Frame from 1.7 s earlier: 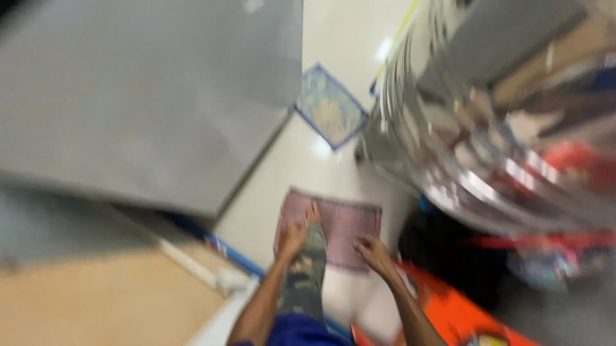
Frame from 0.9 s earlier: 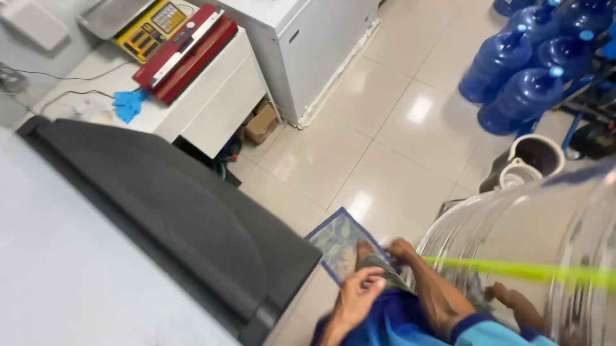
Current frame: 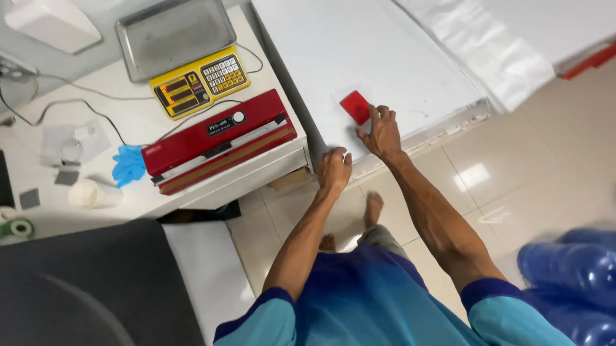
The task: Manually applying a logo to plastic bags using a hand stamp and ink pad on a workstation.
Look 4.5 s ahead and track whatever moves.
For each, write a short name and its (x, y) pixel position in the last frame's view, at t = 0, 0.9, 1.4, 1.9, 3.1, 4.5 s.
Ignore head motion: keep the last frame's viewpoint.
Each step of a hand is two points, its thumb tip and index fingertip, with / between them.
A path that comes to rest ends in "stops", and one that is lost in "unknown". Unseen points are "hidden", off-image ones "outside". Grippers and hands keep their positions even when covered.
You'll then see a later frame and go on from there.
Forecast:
red hand stamp: (355, 107) (390, 71) (390, 71) (369, 70) (388, 67) (400, 64)
bunch of logo-stamped paper slips: (346, 113) (358, 101) (360, 102) (332, 103) (362, 103) (353, 106)
left hand: (349, 154)/(345, 152) (355, 125)/(348, 129) (351, 118)/(347, 123) (320, 120)/(318, 124) (349, 117)/(340, 111) (350, 115)/(339, 117)
right hand: (359, 130)/(369, 107) (398, 63)/(389, 72) (398, 63)/(391, 74) (368, 84)/(371, 64) (398, 59)/(389, 72) (415, 55)/(396, 67)

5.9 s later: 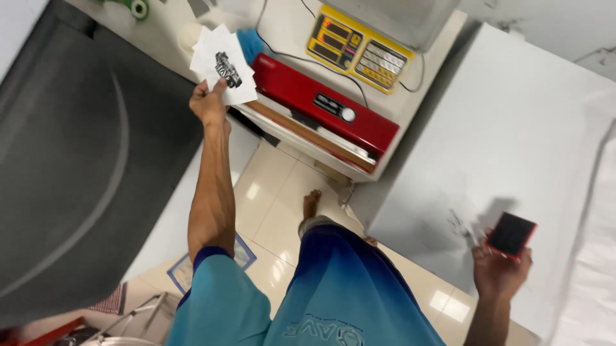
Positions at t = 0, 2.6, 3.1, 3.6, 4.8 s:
red hand stamp: (510, 235) hidden hidden hidden outside
bunch of logo-stamped paper slips: (225, 67) outside outside outside hidden
left hand: (222, 79)/(213, 81) (248, 4)/outside (200, 16)/(201, 8) outside (472, 229)/(478, 207)

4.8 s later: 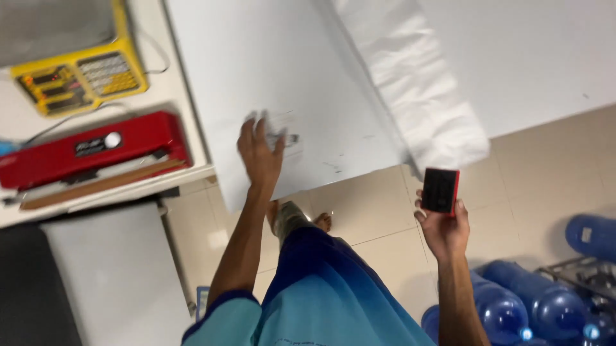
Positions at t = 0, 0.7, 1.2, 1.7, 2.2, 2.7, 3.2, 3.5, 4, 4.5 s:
red hand stamp: (440, 190) (531, 115) (515, 58) (491, 60) (482, 89) (481, 97) (432, 80) (425, 82) (422, 82) (417, 84)
left hand: (287, 137)/(266, 119) (384, 40)/(349, 30) (424, 99)/(407, 96) (466, 119)/(440, 105) (511, 104)/(453, 77) (478, 105)/(465, 103) (461, 131)/(441, 105) (461, 133)/(439, 105) (440, 115)/(422, 108) (400, 94)/(390, 97)
right hand: (462, 199)/(440, 185) (553, 117)/(520, 108) (536, 46)/(514, 61) (510, 46)/(494, 63) (506, 75)/(479, 80) (490, 114)/(487, 77) (442, 88)/(433, 73) (435, 89)/(425, 75) (434, 89)/(424, 77) (433, 92)/(422, 80)

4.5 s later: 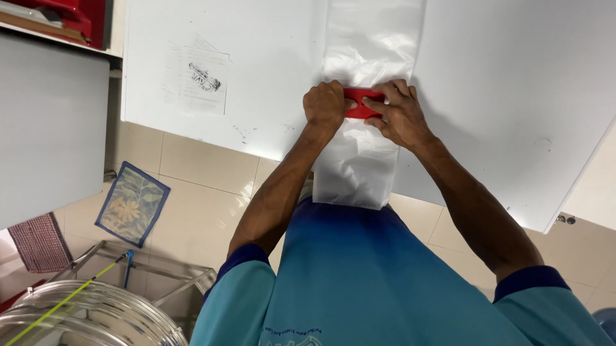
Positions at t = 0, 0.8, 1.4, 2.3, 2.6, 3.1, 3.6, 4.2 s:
red hand stamp: (362, 103) (363, 104) (360, 105) (434, 103) (446, 122) (445, 127) (444, 127) (429, 125)
translucent white plastic bag: (368, 73) (368, 73) (368, 73) (368, 73) (368, 73) (365, 85) (374, 44) hidden
left hand: (345, 102)/(335, 99) (347, 101)/(338, 96) (336, 102)/(330, 99) (351, 174)/(347, 174) (347, 169)/(344, 168) (348, 168)/(347, 167) (363, 10)/(366, 18) unknown
right hand: (367, 120)/(361, 103) (365, 121)/(362, 103) (367, 120)/(362, 100) (437, 115)/(437, 97) (454, 132)/(444, 125) (452, 137)/(444, 129) (449, 142)/(437, 128) (426, 142)/(430, 121)

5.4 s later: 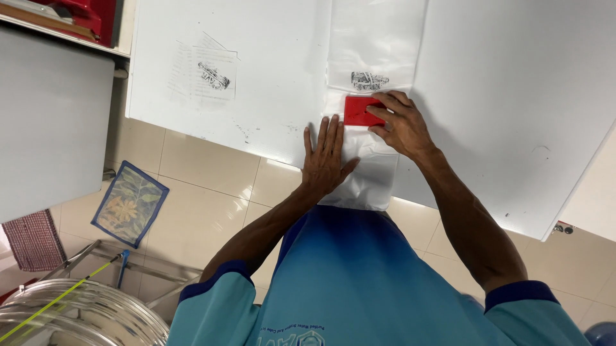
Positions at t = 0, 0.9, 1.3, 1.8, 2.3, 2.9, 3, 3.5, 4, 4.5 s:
red hand stamp: (364, 111) (364, 112) (367, 112) (367, 111) (415, 75) (465, 141) (454, 144) (444, 147) (437, 147) (449, 155)
translucent white plastic bag: (361, 152) (361, 152) (361, 152) (361, 152) (363, 145) (373, 97) (381, 48) (359, 44) (359, 44) (366, 30)
left hand: (359, 157)/(343, 123) (350, 106)/(339, 110) (345, 105)/(342, 108) (351, 113)/(344, 117) (359, 177)/(354, 169) (352, 94)/(354, 95) (359, 40)/(354, 52) (329, 108)/(323, 102) (333, 117)/(328, 83) (321, 23)/(311, 2)
right hand: (371, 126)/(365, 108) (377, 109)/(387, 107) (377, 109)/(387, 109) (369, 126)/(369, 101) (405, 104)/(422, 76) (465, 149)/(466, 137) (452, 154)/(457, 138) (445, 154)/(446, 138) (439, 158)/(441, 139) (449, 167)/(451, 151)

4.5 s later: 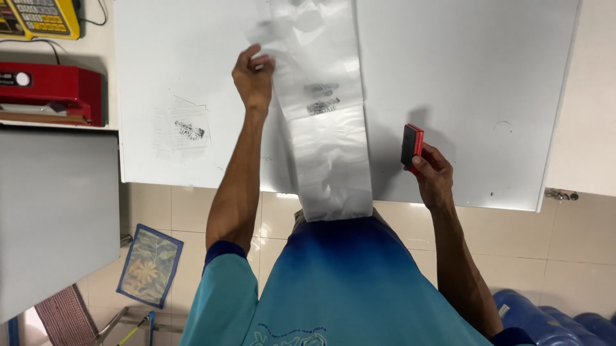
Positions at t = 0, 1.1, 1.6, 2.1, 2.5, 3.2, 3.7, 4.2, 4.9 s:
red hand stamp: (412, 148) (311, 142) (226, 134) (185, 145) (190, 143) stops
left hand: (270, 63)/(257, 49) (318, 184)/(271, 143) (238, 190)/(198, 176) (213, 198)/(194, 189) (239, 203)/(234, 195) (307, 195)/(298, 187) stops
right hand: (414, 159)/(414, 145) (331, 133)/(309, 144) (233, 152)/(229, 126) (196, 156)/(177, 138) (222, 153)/(215, 125) (360, 176)/(370, 166) (357, 174)/(365, 171) (355, 176)/(371, 162) (356, 172)/(364, 163)

